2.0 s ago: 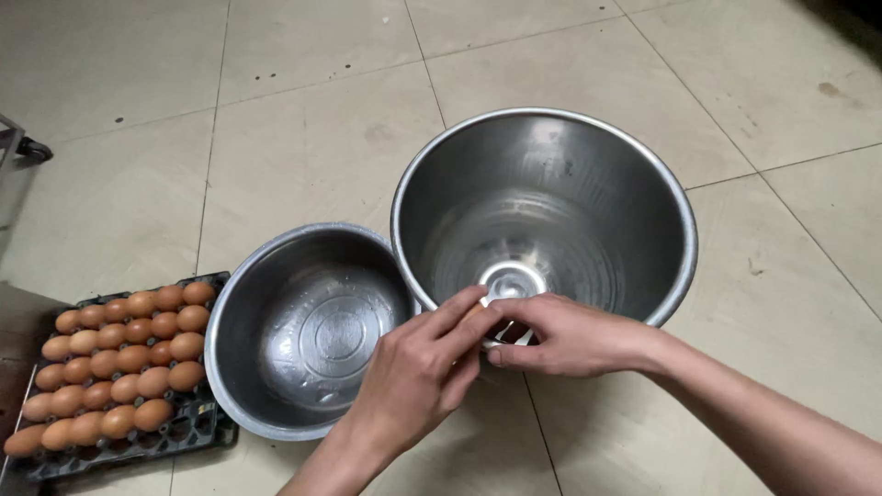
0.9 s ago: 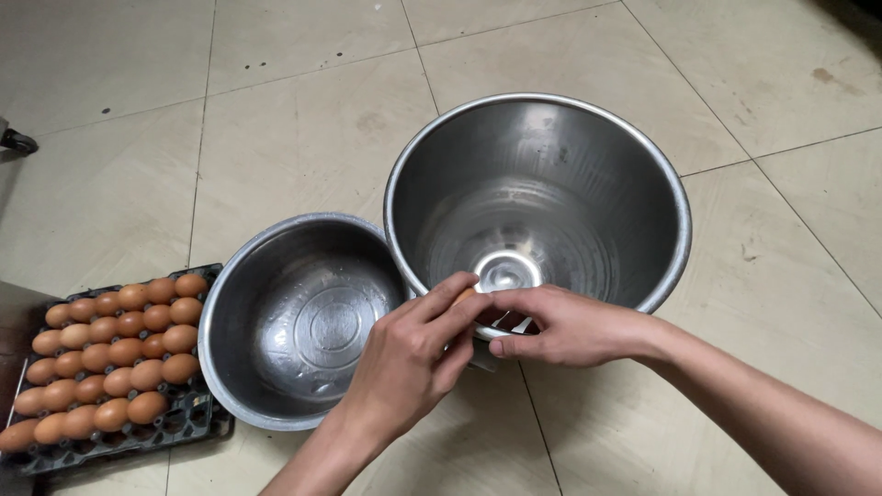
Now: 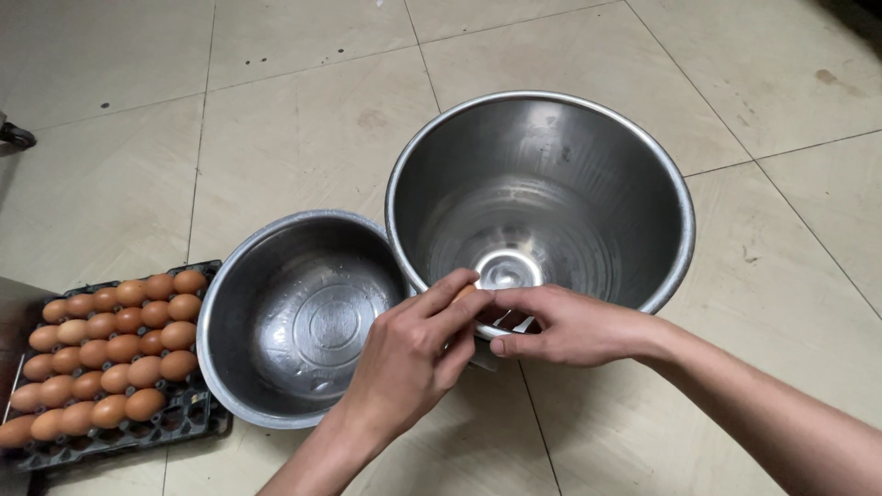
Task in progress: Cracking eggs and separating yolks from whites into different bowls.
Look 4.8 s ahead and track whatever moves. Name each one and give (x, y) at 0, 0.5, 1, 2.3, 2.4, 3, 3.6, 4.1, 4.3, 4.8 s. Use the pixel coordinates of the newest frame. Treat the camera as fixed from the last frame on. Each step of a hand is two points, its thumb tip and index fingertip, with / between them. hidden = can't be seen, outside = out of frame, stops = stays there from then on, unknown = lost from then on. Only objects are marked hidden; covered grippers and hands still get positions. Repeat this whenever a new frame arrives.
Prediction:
brown egg (later its main shell half): (464, 295) (468, 297) (489, 260) (516, 241) (516, 241) (499, 228) (482, 229) (484, 233) (484, 236) (462, 200)
smaller eggshell half: hidden hidden hidden hidden hidden (543, 222) (548, 223) (528, 232) (516, 237) (517, 233)
left hand: (473, 329)/(488, 290) (474, 337)/(492, 295) (481, 241)/(505, 228) (517, 250)/(505, 217) (515, 248)/(505, 218) (482, 220)/(492, 213) (463, 210)/(486, 223) (465, 209)/(489, 216) (476, 212)/(493, 215) (471, 217)/(470, 170)
right hand: (493, 348)/(468, 312) (494, 348)/(469, 313) (508, 270)/(487, 229) (523, 253)/(522, 220) (523, 251)/(522, 219) (552, 224)/(537, 196) (564, 212)/(553, 193) (547, 220)/(524, 211) (535, 228)/(510, 213) (542, 225)/(519, 206)

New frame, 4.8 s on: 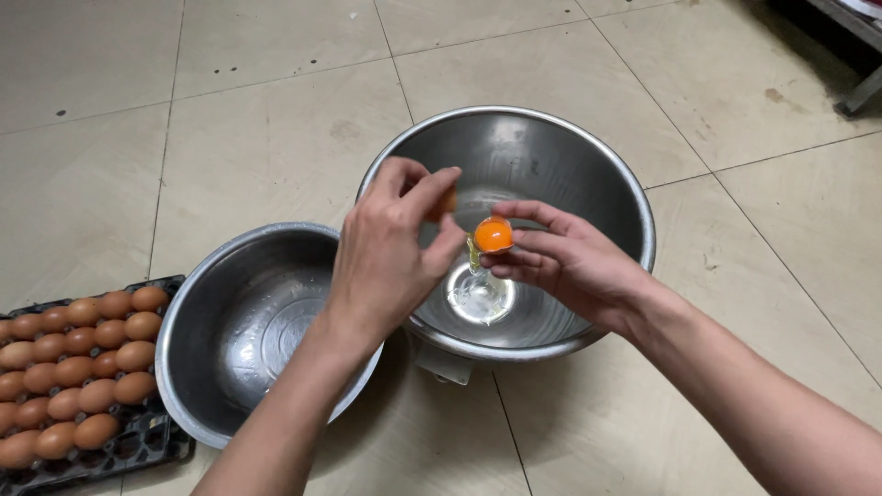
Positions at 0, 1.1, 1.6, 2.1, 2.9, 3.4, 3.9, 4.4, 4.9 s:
brown egg (later its main shell half): (441, 203) (463, 236) (443, 223) (465, 237) (447, 227) (447, 229) (448, 226) (452, 225) (455, 220)
smaller eggshell half: (493, 237) (494, 241) (501, 234) (516, 225) (504, 266) (505, 268) (498, 267) (492, 266) (503, 258)
left hand: (449, 219)/(448, 174) (465, 215)/(466, 201) (454, 217)/(443, 193) (460, 216)/(471, 211) (440, 200)/(447, 201) stops
right hand: (517, 229)/(496, 211) (512, 235)/(491, 218) (518, 226)/(499, 210) (520, 214)/(502, 201) (495, 288)/(465, 223) (498, 288)/(467, 224) (492, 287)/(470, 231) (481, 277)/(468, 220) (498, 254)/(490, 205)

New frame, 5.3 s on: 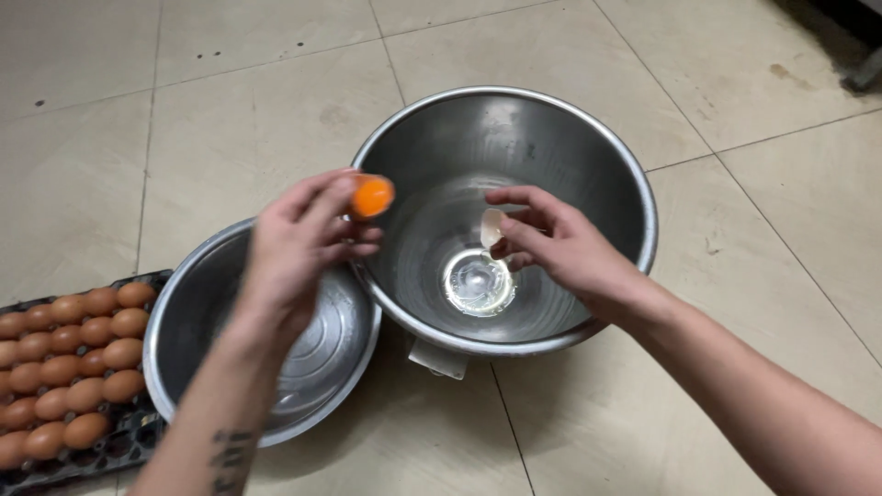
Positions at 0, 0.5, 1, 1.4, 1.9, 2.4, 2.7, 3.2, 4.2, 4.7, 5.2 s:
brown egg (later its main shell half): (369, 197) (241, 281) (367, 244) (390, 252) (417, 260) (441, 267) (437, 216) (368, 234) hidden hidden (120, 411)
brown egg (later its main shell half): (123, 386) (123, 386) (123, 386) (123, 386) (123, 386) (123, 386) (123, 386) (123, 386) (89, 359) (98, 334) (347, 275)
smaller eggshell half: (492, 229) (490, 231) (486, 218) (488, 221) (494, 217) (500, 214) (487, 217) (368, 234) hidden hidden (120, 411)
left hand: (347, 185)/(360, 177) (257, 288)/(239, 248) (386, 255)/(376, 192) (458, 281)/(487, 217) (464, 282)/(472, 233) (458, 274)/(459, 230) (446, 244)/(435, 186) (379, 259)/(361, 200) (136, 360)/(101, 360) (115, 341)/(77, 330) (350, 285)/(361, 240)
right hand: (505, 221)/(488, 198) (501, 224)/(483, 206) (501, 218)/(473, 199) (501, 220)/(470, 204) (494, 230)/(461, 213) (510, 212)/(479, 197) (511, 211)/(478, 192) (451, 242)/(425, 196) (243, 296)/(239, 284) (276, 265)/(267, 254) (453, 279)/(439, 264)

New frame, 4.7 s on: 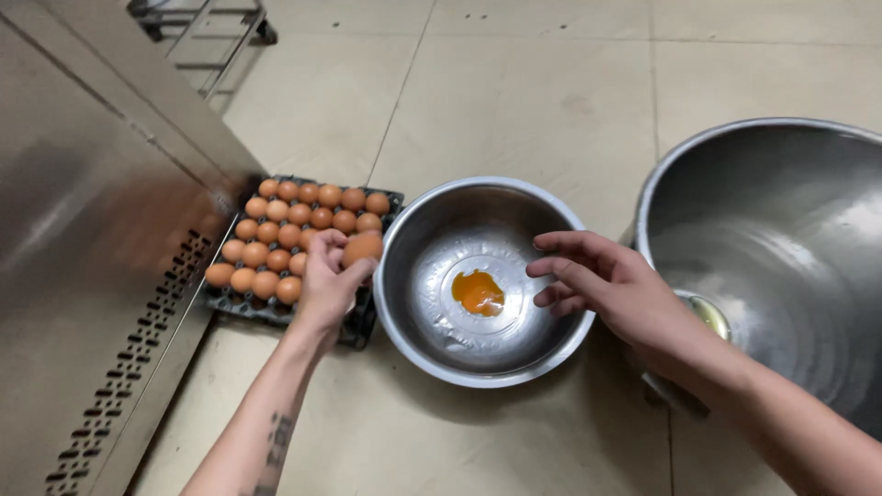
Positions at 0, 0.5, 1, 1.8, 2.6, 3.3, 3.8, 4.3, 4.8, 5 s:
brown egg (later its main shell half): (362, 251) (685, 312) (826, 384) (817, 384) (820, 381) (822, 363) outside outside outside outside
left hand: (370, 261)/(348, 241) (664, 321)/(669, 273) (758, 405)/(813, 370) (753, 414)/(806, 383) (755, 412)/(811, 381) (750, 395)/(807, 364) (837, 303)/(852, 302) (842, 326)/(824, 269) (824, 332)/(817, 284) (820, 333)/(811, 282)
right hand: (557, 261)/(538, 242) (743, 351)/(715, 323) (758, 420)/(719, 382) (760, 424)/(710, 385) (764, 423)/(712, 380) (756, 416)/(720, 377) (858, 346)/(814, 282) (839, 334)/(832, 283) (831, 336)/(819, 287) (821, 329)/(821, 285)

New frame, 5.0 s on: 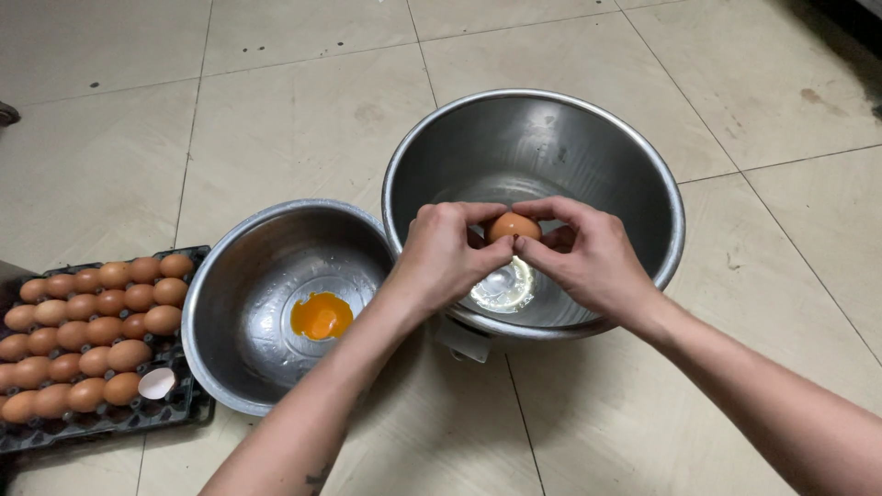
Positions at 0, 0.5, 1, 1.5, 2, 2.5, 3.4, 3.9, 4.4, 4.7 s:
brown egg (later its main shell half): (513, 230) (510, 227) (484, 212) (478, 212) (484, 212) (458, 189) (481, 211) (472, 200) (478, 208) (489, 214)
smaller eggshell half: hidden hidden (553, 211) (536, 218) (519, 225) (522, 221) (548, 213) (518, 229) (525, 222) (524, 222)
left hand: (514, 244)/(506, 209) (512, 234)/(494, 205) (463, 204)/(479, 200) (459, 200)/(475, 197) (486, 207)/(482, 191) (463, 209)/(467, 154) (490, 219)/(488, 187) (484, 222)/(488, 174) (485, 220)/(485, 182) (495, 226)/(496, 188)
right hand: (518, 242)/(516, 208) (524, 233)/(521, 208) (569, 204)/(549, 185) (550, 221)/(531, 194) (532, 233)/(514, 202) (536, 232)/(523, 196) (547, 224)/(533, 188) (531, 239)/(516, 206) (539, 227)/(518, 194) (536, 227)/(513, 194)

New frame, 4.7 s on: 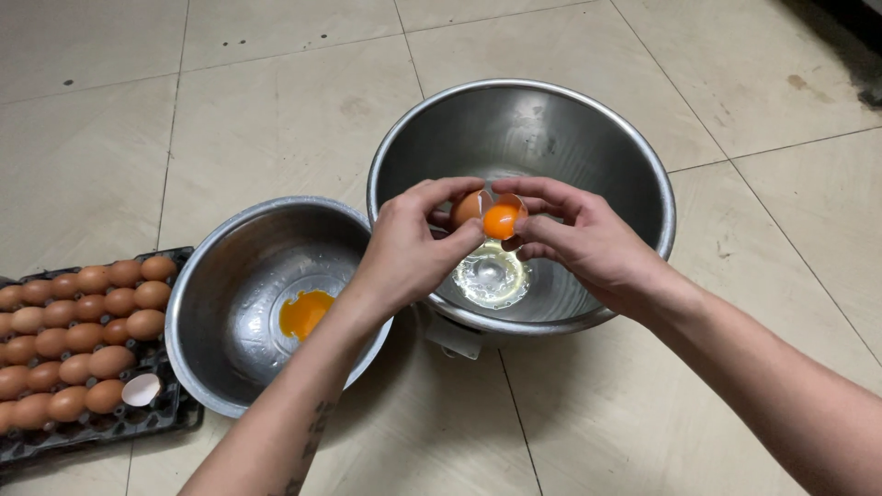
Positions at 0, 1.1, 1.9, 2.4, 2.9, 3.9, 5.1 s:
brown egg (later its main shell half): (471, 209) (448, 210) (459, 205) (461, 205) (457, 206) (245, 244) (94, 374)
smaller eggshell half: (507, 216) (521, 235) (506, 239) (504, 244) (509, 242) (497, 228) (94, 374)
left hand: (477, 221)/(478, 183) (450, 217)/(450, 180) (461, 213)/(455, 181) (466, 211)/(458, 181) (456, 216)/(451, 174) (255, 251)/(233, 227) (99, 381)/(70, 362)
right hand: (519, 221)/(495, 188) (518, 255)/(490, 196) (506, 256)/(481, 204) (507, 255)/(480, 201) (506, 252)/(492, 193) (512, 234)/(490, 207) (277, 288)/(258, 259)

